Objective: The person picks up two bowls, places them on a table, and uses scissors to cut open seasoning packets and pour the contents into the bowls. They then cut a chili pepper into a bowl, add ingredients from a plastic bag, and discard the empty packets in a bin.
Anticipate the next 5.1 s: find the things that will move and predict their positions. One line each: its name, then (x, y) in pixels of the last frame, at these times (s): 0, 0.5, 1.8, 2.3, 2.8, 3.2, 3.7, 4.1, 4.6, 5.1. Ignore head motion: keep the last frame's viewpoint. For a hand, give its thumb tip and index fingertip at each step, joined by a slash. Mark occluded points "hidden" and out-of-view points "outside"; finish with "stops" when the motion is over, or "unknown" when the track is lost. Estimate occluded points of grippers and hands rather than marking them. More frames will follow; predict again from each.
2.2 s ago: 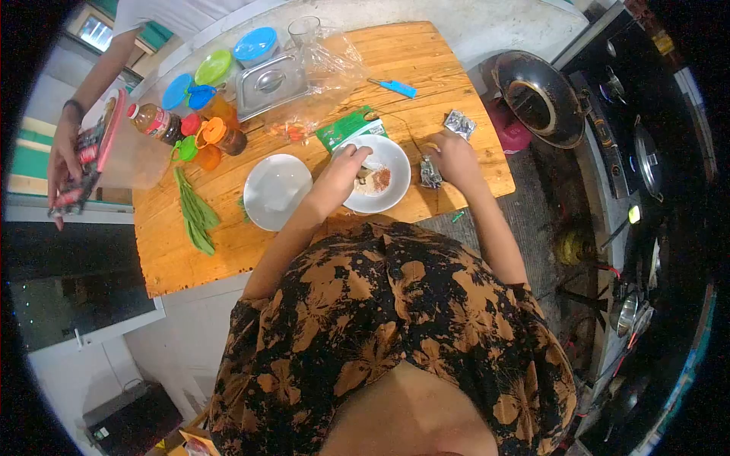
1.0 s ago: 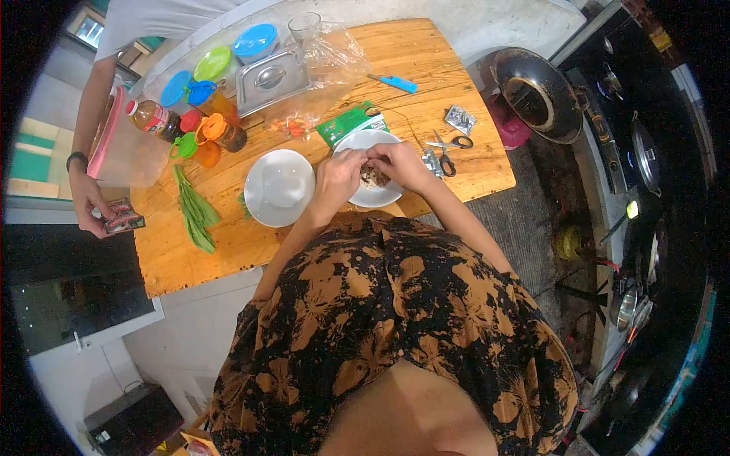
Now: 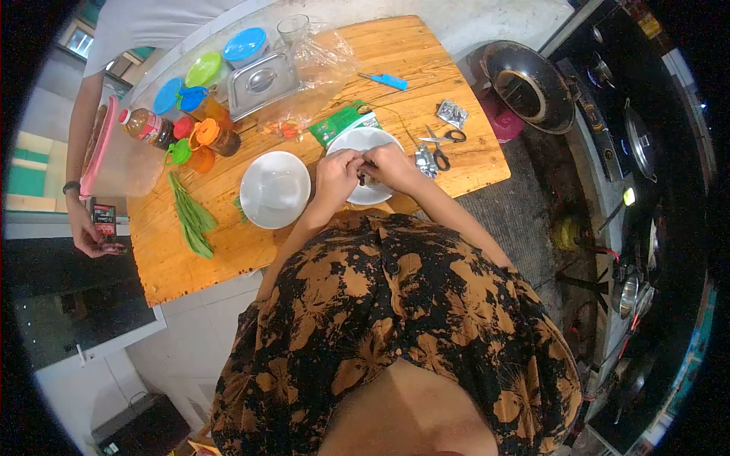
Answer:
clear oil and sauce sachet: (362, 172) (362, 173) (378, 159) (413, 137) (424, 152) (423, 161) stops
silver foil seasoning packet: (452, 113) (452, 113) (452, 113) (452, 113) (452, 113) (446, 108) (448, 114) (439, 114) (431, 112) (431, 112)
clear plastic bag: (310, 85) (310, 85) (310, 85) (310, 85) (310, 85) (310, 85) (310, 85) (310, 85) (301, 93) (309, 109)
left hand: (359, 156)/(359, 155) (358, 159)/(358, 157) (351, 159)/(348, 148) (354, 154)/(354, 146) (356, 149)/(354, 143) (324, 126)/(321, 118) (337, 136)/(334, 127) (325, 138)/(323, 128) (269, 134)/(264, 127) (288, 135)/(278, 124)
right hand: (365, 165)/(365, 159) (365, 165)/(364, 159) (389, 156)/(389, 152) (420, 140)/(419, 136) (427, 158)/(437, 150) (437, 110)/(442, 111) (456, 110)/(468, 105) (443, 116)/(451, 103) (322, 44)/(317, 42) (297, 109)/(320, 113)

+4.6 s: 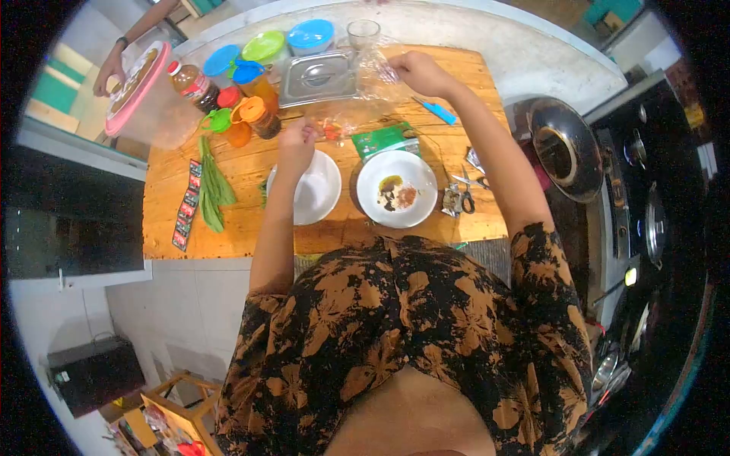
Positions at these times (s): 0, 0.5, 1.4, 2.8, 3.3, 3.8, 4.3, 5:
clear plastic bag: (356, 100) (358, 117) (361, 117) (365, 121) (362, 123) (360, 124) (358, 123) (363, 126)
left hand: (314, 130)/(312, 122) (331, 137)/(324, 123) (323, 141)/(317, 133) (316, 141)/(316, 135) (314, 133)/(309, 122) (315, 136)/(310, 127) (319, 139)/(314, 124) (319, 142)/(312, 127)
right hand: (391, 60)/(387, 56) (349, 115)/(368, 125) (332, 104)/(331, 126) (350, 127)/(351, 125) (336, 128)/(331, 121) (336, 131)/(338, 125) (320, 115)/(322, 120) (334, 132)/(342, 129)

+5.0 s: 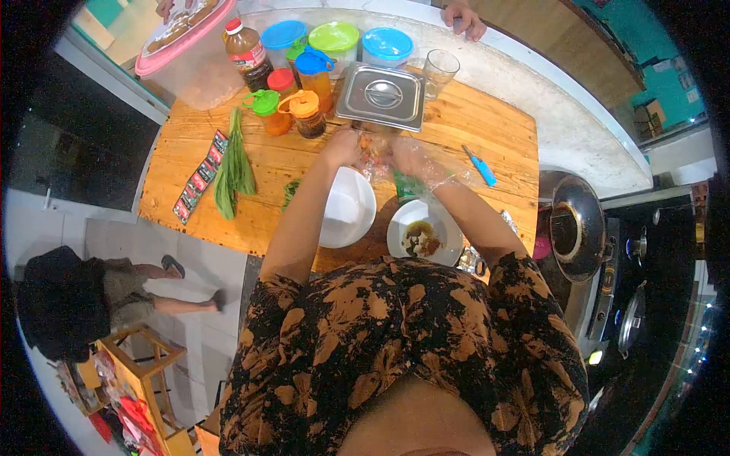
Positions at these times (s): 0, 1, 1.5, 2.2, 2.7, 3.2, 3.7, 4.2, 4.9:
black-handled scissors: (481, 263) (481, 263) (481, 263) (481, 263) (481, 263) (481, 263) (481, 263) (497, 249) (500, 263)
clear plastic bag: (411, 158) (412, 159) (409, 166) (458, 190) (415, 141) (418, 149) stops
red chili pepper: hidden hidden hidden hidden (556, 253) (477, 224) (485, 225) (479, 223) (451, 224)
left hand: (361, 159)/(357, 140) (359, 160)/(358, 135) (362, 165)/(360, 142) (451, 182)/(460, 167) (380, 141)/(378, 125) (395, 170)/(393, 140) (460, 206)/(463, 203) (481, 212)/(480, 214) (445, 224)/(443, 219)
right hand: (381, 155)/(388, 154) (381, 159)/(377, 152) (443, 183)/(439, 187) (505, 200)/(497, 198) (558, 240)/(554, 239) (476, 210)/(477, 204) (499, 240)/(502, 233) (479, 255)/(498, 235) (488, 272)/(492, 252)

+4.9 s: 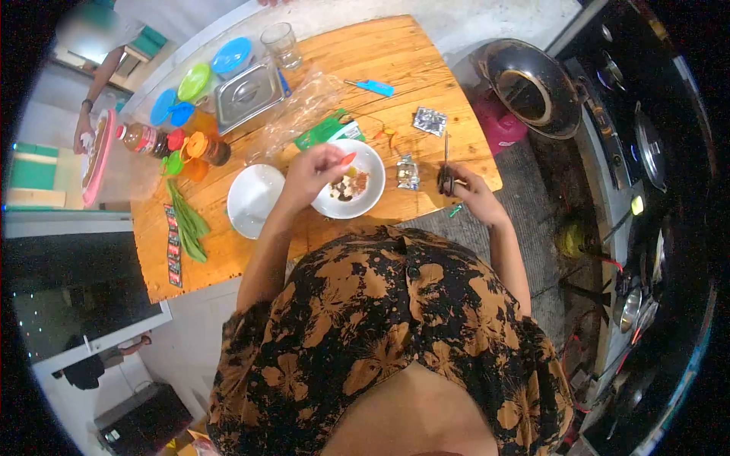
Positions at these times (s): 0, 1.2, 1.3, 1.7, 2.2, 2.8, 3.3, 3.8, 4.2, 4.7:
black-handled scissors: (446, 169) (351, 216) (350, 216) (348, 216) (346, 215) (346, 215) (347, 215) (345, 217) (345, 220) (342, 223)
red chili pepper: (346, 160) (343, 194) (344, 195) (342, 194) (342, 195) (337, 191) (339, 191) stops
left hand: (347, 164)/(344, 160) (338, 198)/(341, 191) (340, 198)/(343, 191) (337, 195)/(340, 191) (337, 196)/(341, 192) (333, 191)/(336, 188) (335, 192)/(338, 190) (339, 195)/(342, 194) (336, 194)/(338, 195) (341, 196)/(343, 196)
right hand: (449, 186)/(444, 162) (359, 220)/(363, 216) (355, 221)/(362, 218) (354, 222)/(361, 217) (353, 221)/(358, 216) (352, 221)/(360, 218) (353, 222)/(361, 216) (350, 223)/(359, 221) stops

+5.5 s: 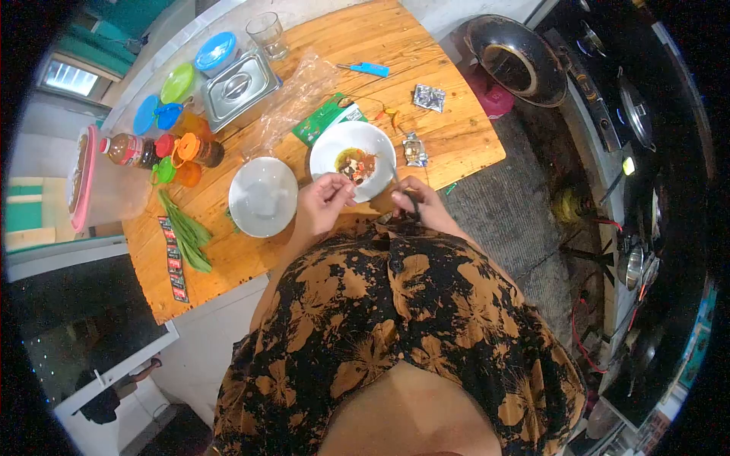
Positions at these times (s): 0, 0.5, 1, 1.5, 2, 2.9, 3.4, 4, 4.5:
black-handled scissors: (405, 193) (511, 173) (503, 164) (402, 193) (378, 199) (379, 201) (378, 203) stops
orange chili pepper: (380, 114) (380, 114) (373, 138) (365, 168) (352, 181) (354, 181) stops
left hand: (350, 181)/(351, 180) (474, 157)/(470, 155) (400, 121)/(392, 117) (360, 175)/(362, 177) (347, 186)/(350, 187) stops
right hand: (392, 191)/(392, 190) (503, 166)/(500, 168) (493, 158)/(491, 158) (392, 198)/(399, 186) (369, 207)/(377, 198) (368, 210)/(378, 203) stops

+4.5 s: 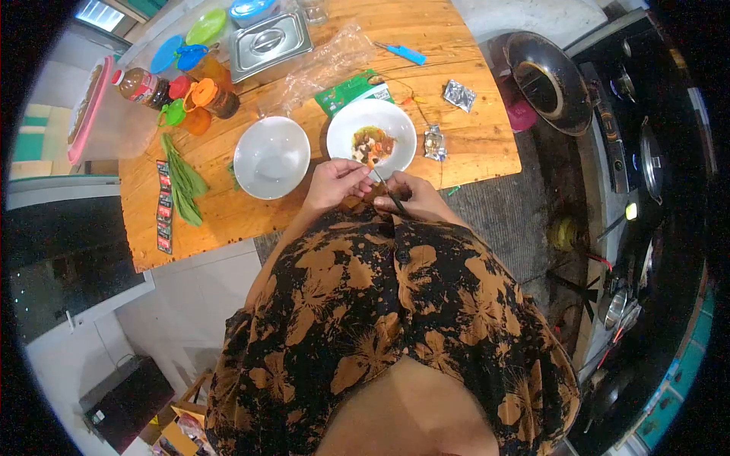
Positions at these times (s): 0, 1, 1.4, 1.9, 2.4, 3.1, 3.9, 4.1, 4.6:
black-handled scissors: (390, 193) (388, 190) (387, 189) (387, 190) (441, 151) (423, 87) (416, 100) (415, 115) (395, 171)
small red chili pepper: (414, 99) (414, 99) (414, 99) (414, 99) (414, 99) (404, 108) (390, 121) (380, 129) (378, 146)
left hand: (365, 166)/(368, 169) (363, 167)/(368, 168) (360, 163)/(364, 164) (362, 166)/(365, 168) (325, 189)/(324, 186) (357, 167)/(347, 164) (389, 122)/(391, 109) (384, 131)/(384, 124) (375, 144)/(378, 146)
right hand: (379, 199)/(391, 192) (378, 200)/(391, 191) (379, 200)/(392, 193) (379, 202)/(392, 195) (418, 161)/(425, 150) (422, 93)/(425, 77) (405, 116)/(410, 96) (394, 125)/(406, 109) (380, 169)/(379, 173)

